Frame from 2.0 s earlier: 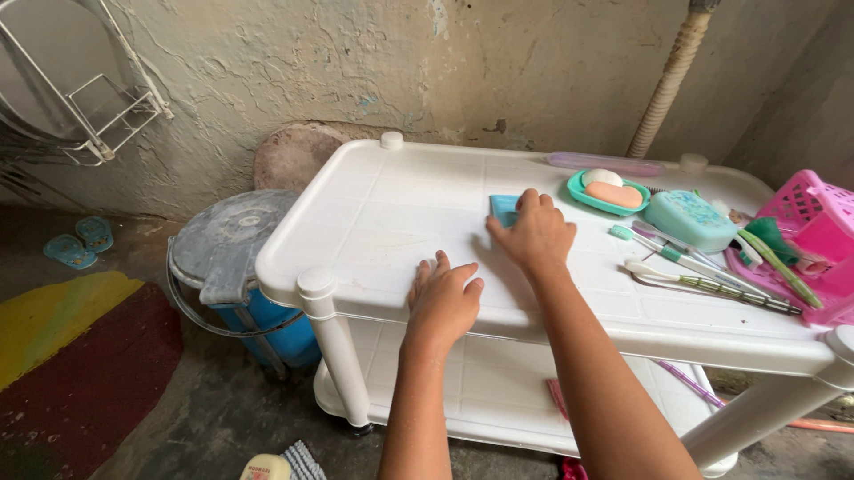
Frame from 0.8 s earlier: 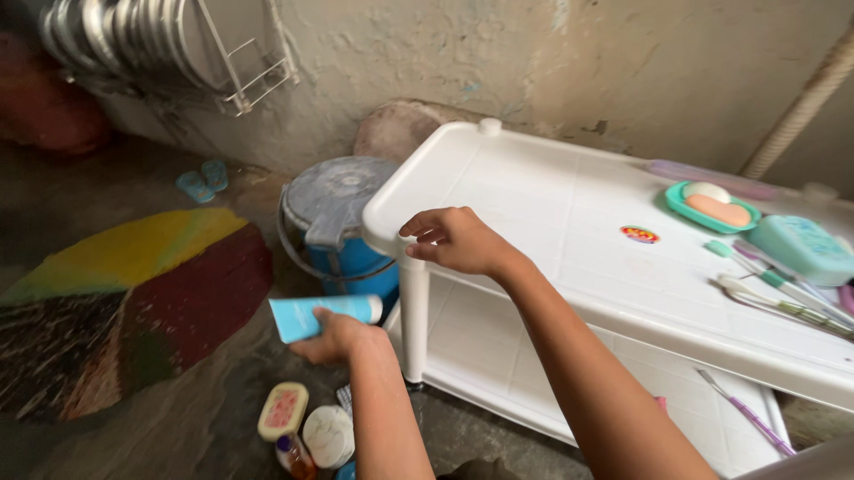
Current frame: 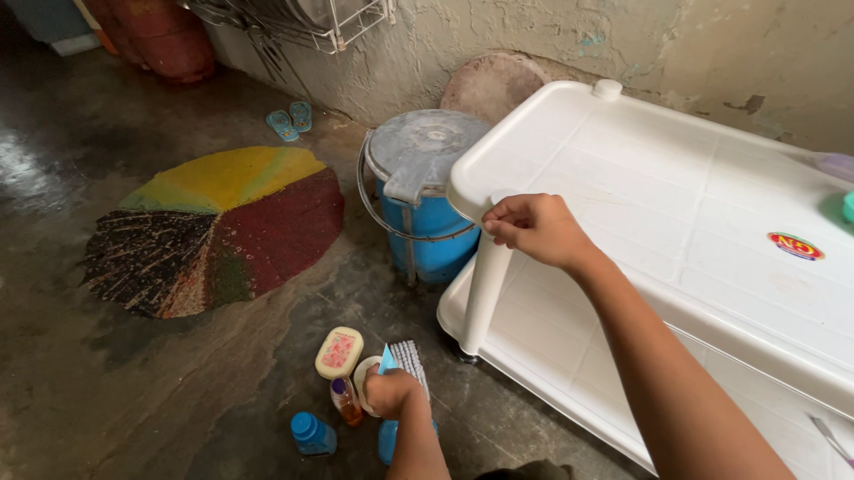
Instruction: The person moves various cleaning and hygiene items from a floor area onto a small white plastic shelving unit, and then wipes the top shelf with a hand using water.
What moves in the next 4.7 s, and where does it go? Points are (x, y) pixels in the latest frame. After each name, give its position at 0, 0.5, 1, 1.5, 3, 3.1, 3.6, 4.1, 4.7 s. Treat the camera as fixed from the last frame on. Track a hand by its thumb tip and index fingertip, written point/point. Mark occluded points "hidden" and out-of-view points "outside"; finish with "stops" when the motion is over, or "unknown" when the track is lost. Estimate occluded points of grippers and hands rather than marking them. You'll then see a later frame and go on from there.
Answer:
light blue tube: (388, 361) (377, 371) (482, 401) stops
green soap dish with soaps: (849, 207) (849, 207) (849, 207) (849, 207) (713, 207) (699, 223) (616, 226) (425, 260) (265, 390)
left hand: (387, 372)/(383, 369) (390, 380)/(386, 384) (467, 198)/(373, 210) (746, 257)/(675, 178) (711, 240)/(662, 190) (687, 237)/(637, 193) (589, 210)/(579, 201) (400, 249)/(373, 240) (230, 393)/(252, 381)
right hand: (492, 228)/(490, 228) (495, 219)/(492, 223) (513, 228)/(509, 223) (757, 234)/(789, 211) (711, 244)/(743, 222) (704, 248)/(745, 201) (628, 195)/(639, 215) (435, 216)/(459, 219) (325, 436)/(330, 410)

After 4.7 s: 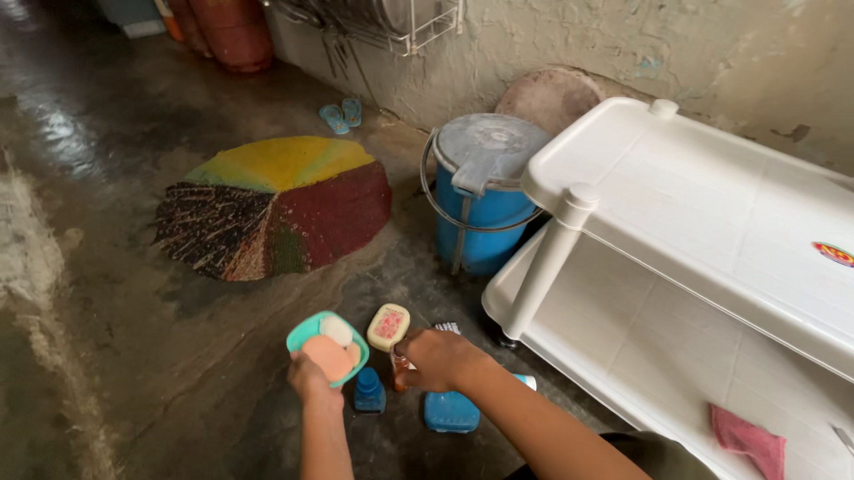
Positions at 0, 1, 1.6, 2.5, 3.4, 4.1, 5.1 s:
green soap dish with soaps: (327, 348) (319, 422) hidden hidden hidden hidden hidden
left hand: (293, 349)/(309, 342) (309, 417)/(301, 433) (560, 206)/(502, 171) (798, 275)/(771, 209) (793, 276)/(767, 218) (791, 276)/(769, 219) (821, 291)/(770, 217)
right hand: (403, 383)/(403, 363) (395, 385)/(398, 373) (619, 221)/(641, 193) outside outside outside outside

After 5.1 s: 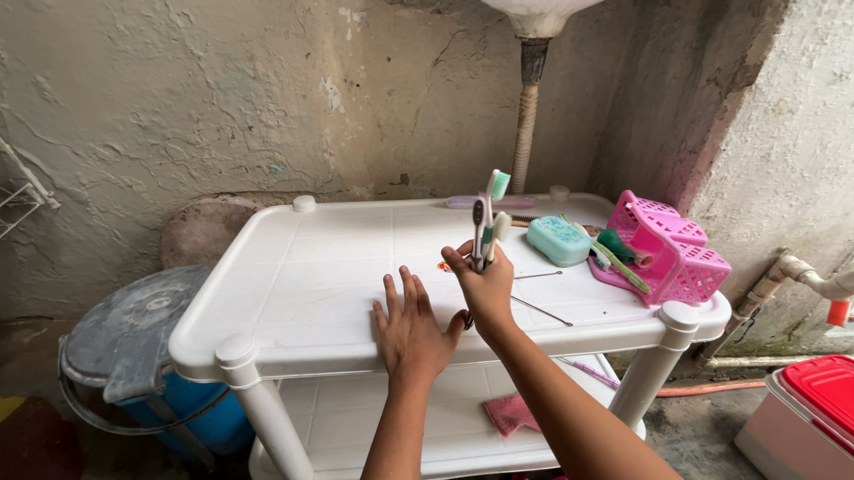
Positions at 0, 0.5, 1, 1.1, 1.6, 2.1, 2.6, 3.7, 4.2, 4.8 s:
bunch of toothbrushes: (483, 243) (443, 279) (536, 273) (535, 273) (504, 256) (548, 239) (699, 245) (788, 241) (720, 236) (651, 221)
metal tongue cleaner: (531, 293) (531, 293) (531, 293) (528, 290) (522, 266) (514, 237) (520, 227) (509, 235) (470, 228) (371, 211)
pink plastic basket: (663, 251) (663, 251) (663, 251) (663, 251) (663, 251) (663, 251) (652, 246) (650, 237) (593, 225) (502, 262)
green toothbrush: hidden hidden hidden hidden hidden hidden hidden (532, 214) (510, 212) (510, 212)
left hand: (465, 316)/(411, 277) (456, 323)/(413, 279) (456, 319)/(412, 282) (456, 320)/(412, 283) (455, 317)/(413, 283) (474, 278)/(484, 276) (489, 272)/(496, 266) (472, 267)/(485, 277) (448, 264)/(464, 272) (400, 242)/(419, 255)
right hand: (447, 254)/(460, 261) (425, 289)/(432, 301) (534, 302)/(559, 296) (543, 307)/(561, 300) (515, 282)/(518, 277) (529, 259)/(530, 265) (655, 265)/(700, 273) (715, 230)/(730, 246) (664, 229)/(684, 239) (612, 214)/(606, 235)

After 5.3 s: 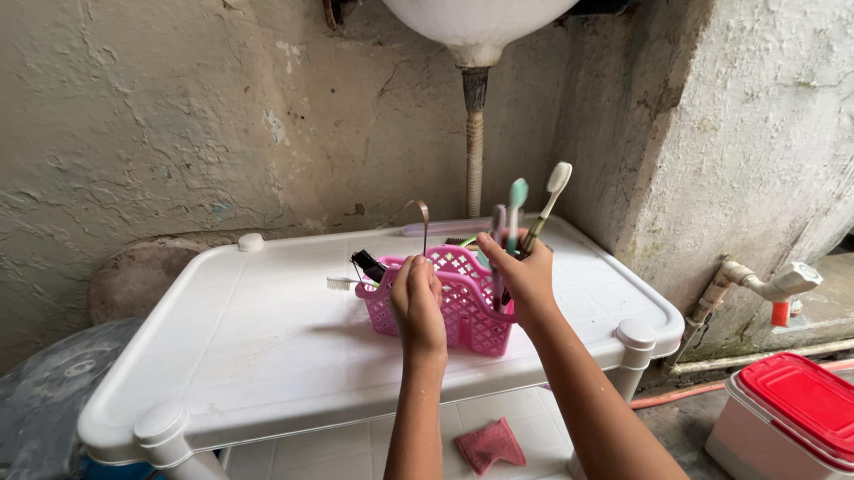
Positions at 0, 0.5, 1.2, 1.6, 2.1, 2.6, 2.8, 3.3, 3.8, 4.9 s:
bunch of toothbrushes: (515, 237) (487, 268) (483, 272) (391, 275) (325, 286) stops
metal tongue cleaner: (422, 224) (431, 258) (433, 295) (356, 285) (246, 270) stops
pink plastic basket: (454, 304) (454, 304) (437, 299) (347, 289) (299, 300) stops
green toothbrush: (467, 241) (467, 241) (467, 241) (467, 241) (467, 241) (467, 241) (384, 226) (337, 249) (279, 289) (340, 297)
left hand: (417, 260)/(430, 286) (408, 284)/(422, 309) (388, 287)/(397, 310) (330, 292)/(273, 293) (386, 295)/(339, 278) (419, 319)/(414, 284) (415, 318)/(408, 286) (414, 325)/(406, 303) (369, 328)/(355, 330) (436, 329)/(396, 287)
right hand: (487, 237)/(492, 239) (472, 247)/(502, 229) (490, 297)/(492, 269) (399, 303)/(408, 279) (397, 309)/(399, 298) (428, 292)/(434, 247) (415, 292)/(436, 260) (438, 197)/(437, 193) (315, 242)/(316, 233) (479, 266)/(489, 258)

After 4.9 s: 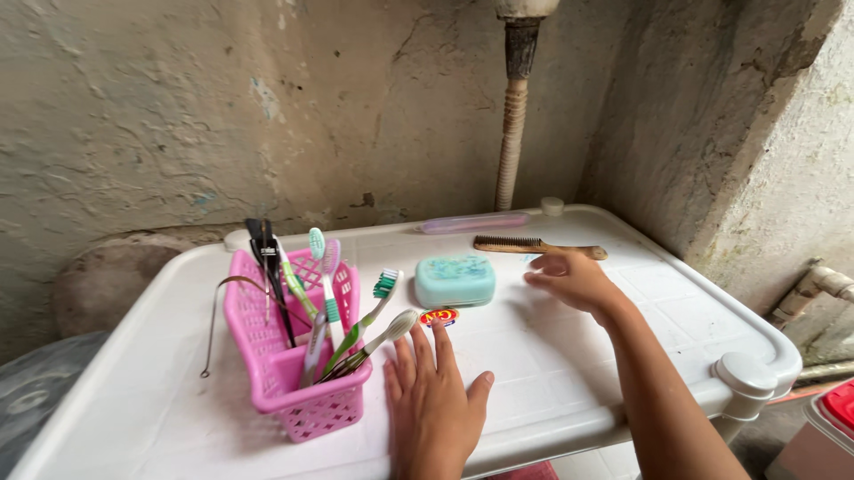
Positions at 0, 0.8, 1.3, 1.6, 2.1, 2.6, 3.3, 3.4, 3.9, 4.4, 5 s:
pink plastic basket: (296, 347) (296, 347) (296, 347) (296, 347) (296, 347) (296, 347) (296, 347) (296, 347) (291, 381) (293, 411) (297, 393)
wooden comb: (539, 247) (527, 247) (528, 259) (530, 263) (491, 216) (471, 227) (481, 184) (513, 204) (290, 241) (302, 297) (310, 293)
lilac toothbrush case: (474, 223) (474, 223) (474, 223) (474, 223) (474, 223) (456, 238) (459, 142) (496, 149) (264, 196) (203, 284) (232, 260)
left hand: (489, 375)/(431, 315) (504, 352)/(449, 316) (505, 362)/(449, 329) (501, 363)/(447, 327) (496, 365)/(445, 329) (495, 370)/(442, 333) (493, 361)/(452, 338) (490, 355)/(453, 337) (252, 379)/(225, 352) (261, 354)/(187, 299) (278, 328)/(240, 331)
right hand: (528, 280)/(536, 267) (534, 273)/(538, 255) (534, 274)/(540, 255) (535, 279)/(541, 267) (493, 226)/(496, 220) (478, 232)/(480, 219) (466, 195)/(476, 178) (484, 183)/(488, 175) (256, 278)/(307, 264) (263, 277)/(264, 299) (307, 215)/(292, 235)

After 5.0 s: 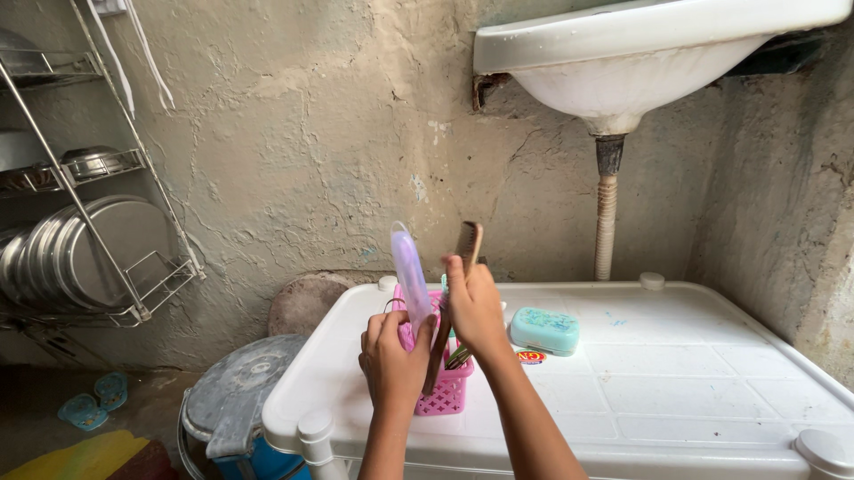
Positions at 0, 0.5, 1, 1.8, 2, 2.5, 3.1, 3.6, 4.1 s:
bunch of toothbrushes: (456, 352) (456, 352) (456, 352) (394, 324) (377, 316) (261, 363) (74, 438) outside outside
metal tongue cleaner: (391, 304) (391, 304) (391, 304) (355, 319) (310, 309) (168, 354) outside hidden hidden
pink plastic basket: (438, 367) (439, 368) (430, 369) (400, 361) (360, 353) (234, 402) outside outside outside
wooden comb: (452, 304) (462, 300) (453, 305) (438, 328) (398, 317) (281, 362) outside outside outside
lilac toothbrush case: (412, 283) (404, 312) (392, 325) (403, 323) (361, 312) (229, 365) outside outside outside
left hand: (433, 322)/(412, 322) (435, 346)/(390, 320) (425, 367)/(384, 349) (429, 395)/(394, 382) (389, 391)/(350, 381) (274, 450)/(217, 455) outside outside outside
right hand: (456, 259)/(445, 271) (455, 279)/(475, 248) (447, 288)/(464, 268) (460, 291)/(490, 264) (416, 313)/(442, 277) (294, 399)/(324, 319) outside/(209, 479) outside outside

